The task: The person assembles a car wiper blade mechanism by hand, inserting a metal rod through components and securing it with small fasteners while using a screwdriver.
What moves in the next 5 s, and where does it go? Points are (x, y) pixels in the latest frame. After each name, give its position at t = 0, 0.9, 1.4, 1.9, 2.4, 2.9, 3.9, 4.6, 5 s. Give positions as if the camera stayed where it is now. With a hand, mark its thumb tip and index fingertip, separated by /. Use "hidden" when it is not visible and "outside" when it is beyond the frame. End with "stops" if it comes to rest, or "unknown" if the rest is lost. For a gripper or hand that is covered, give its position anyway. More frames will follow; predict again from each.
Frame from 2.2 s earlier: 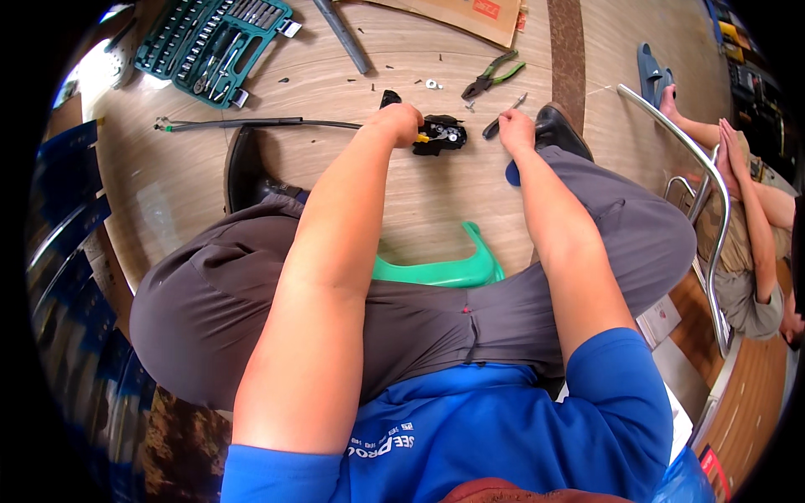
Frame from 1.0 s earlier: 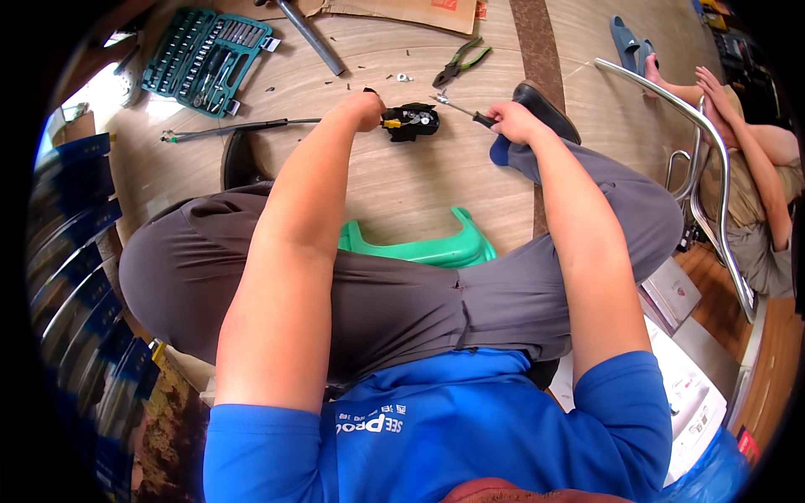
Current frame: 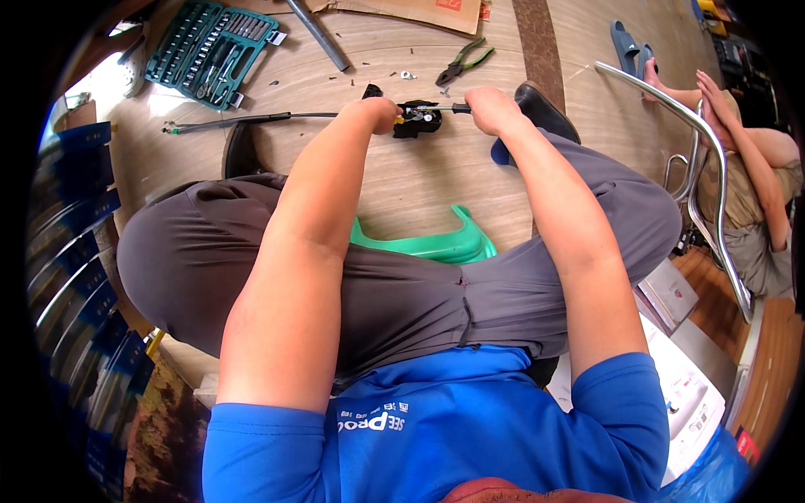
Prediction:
black-handled screwdriver: (450, 108) (446, 105) (445, 112) (444, 104) (465, 95) (472, 123) (472, 105) stops
left hand: (376, 121)/(400, 113) (380, 121)/(402, 110) (380, 121)/(400, 111) (396, 100)/(392, 98) (399, 85)/(398, 90) (399, 92)/(400, 93) (416, 91)/(412, 88) (406, 95)/(410, 92) (382, 94)/(386, 90)
right hand: (480, 107)/(473, 106) (469, 105)/(467, 99) (465, 118)/(464, 110) (460, 111)/(457, 104) (472, 111)/(467, 105) (465, 138)/(468, 138) (414, 99)/(414, 92) (422, 105)/(424, 101) (422, 111)/(421, 108)

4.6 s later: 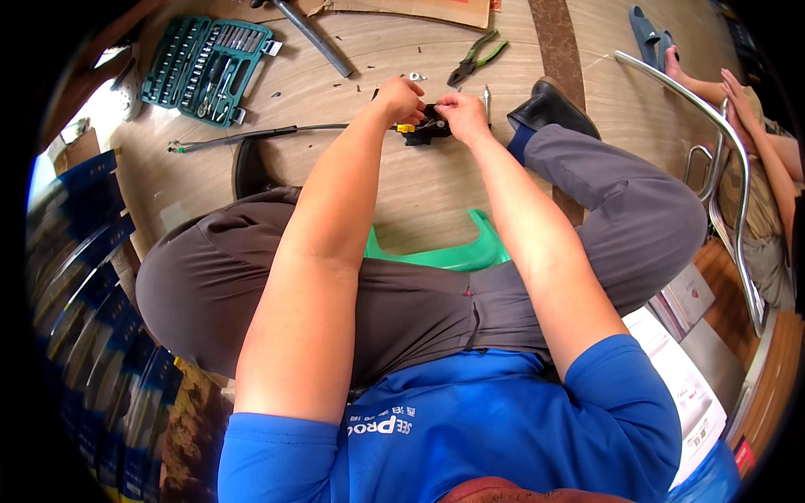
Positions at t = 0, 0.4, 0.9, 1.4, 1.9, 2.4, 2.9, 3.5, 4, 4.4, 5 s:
left hand: (417, 99)/(421, 94) (392, 99)/(396, 93) (394, 102)/(397, 98) (396, 106)/(398, 101) (396, 108)/(396, 103) (385, 107)/(384, 105) (389, 130)/(383, 124) (386, 119)/(377, 117) (381, 117)/(377, 118) stops

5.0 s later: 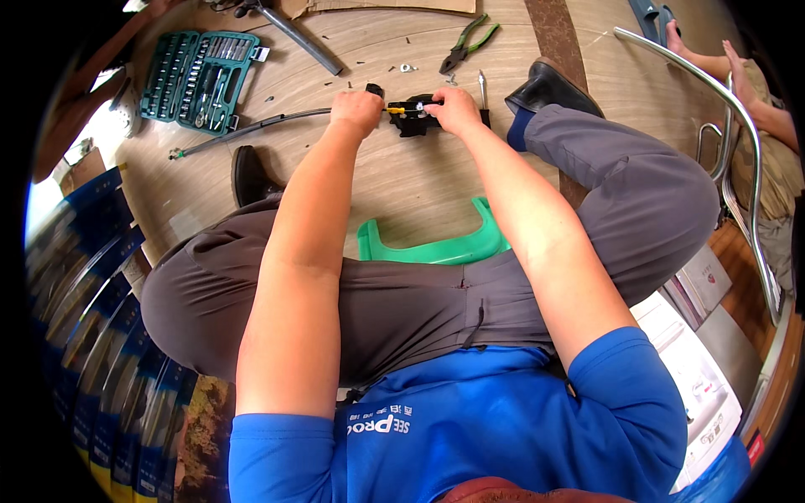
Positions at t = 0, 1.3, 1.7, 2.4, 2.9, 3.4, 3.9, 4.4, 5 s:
right hand: (426, 108)/(434, 101) (424, 108)/(436, 101) (421, 109)/(434, 101) (419, 109)/(433, 101) (419, 110)/(433, 102) (421, 110)/(434, 101) (419, 111)/(433, 103) (403, 107)/(436, 99) (408, 110)/(437, 102)

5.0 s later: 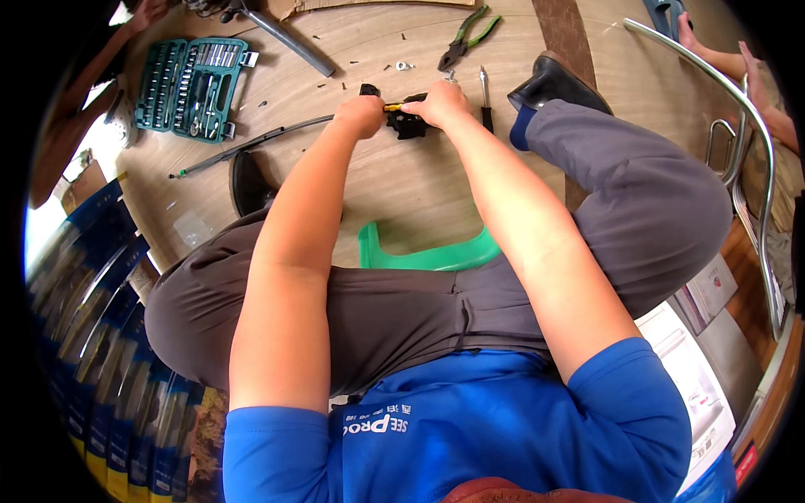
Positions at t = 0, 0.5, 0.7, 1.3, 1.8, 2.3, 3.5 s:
right hand: (406, 111)/(436, 100) (412, 114)/(436, 101) (412, 114)/(436, 102) (435, 109)/(427, 100) (432, 107)/(428, 99) (438, 99)/(430, 97) unknown

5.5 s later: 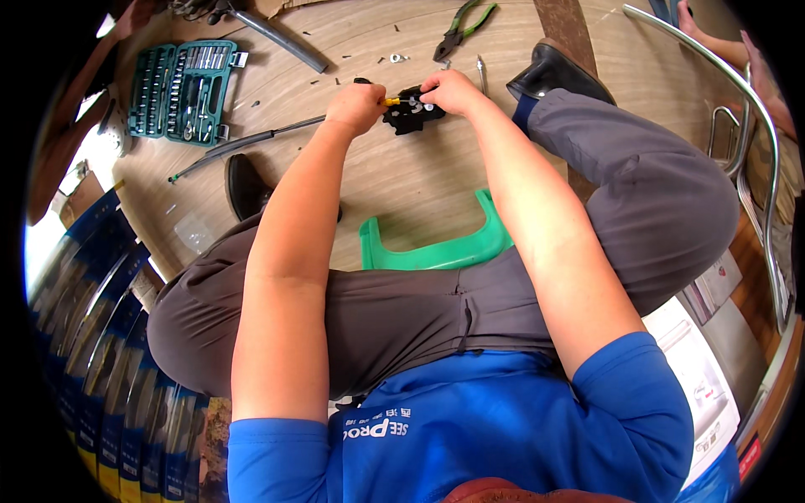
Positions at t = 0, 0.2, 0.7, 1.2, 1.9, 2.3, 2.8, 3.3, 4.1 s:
left hand: (384, 108)/(376, 104) (384, 105)/(377, 102) (383, 105)/(375, 104) (383, 106)/(379, 106) (387, 109)/(376, 108) (377, 113)/(372, 112) (375, 113)/(373, 114) (352, 115)/(351, 118) (357, 120)/(355, 121)

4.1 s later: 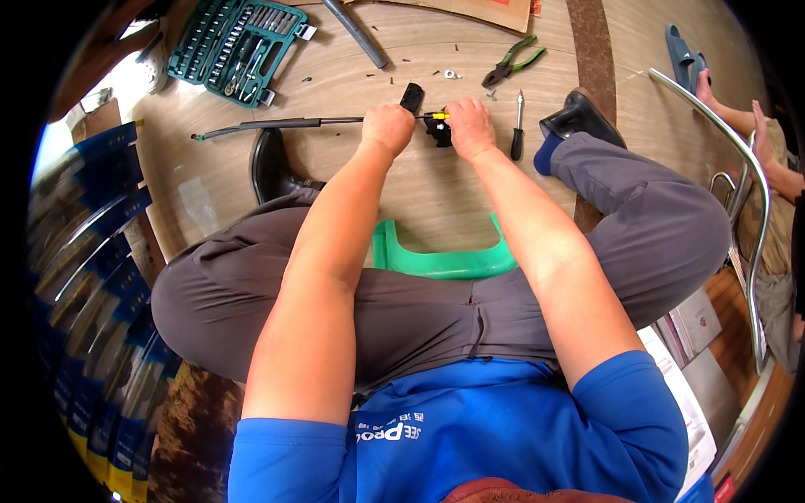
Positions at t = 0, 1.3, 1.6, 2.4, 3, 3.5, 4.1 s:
left hand: (399, 122)/(395, 123) (416, 122)/(414, 122) (416, 121)/(416, 123) (423, 123)/(425, 123) (423, 119)/(424, 121) (436, 117)/(426, 118) (427, 120)/(422, 114)

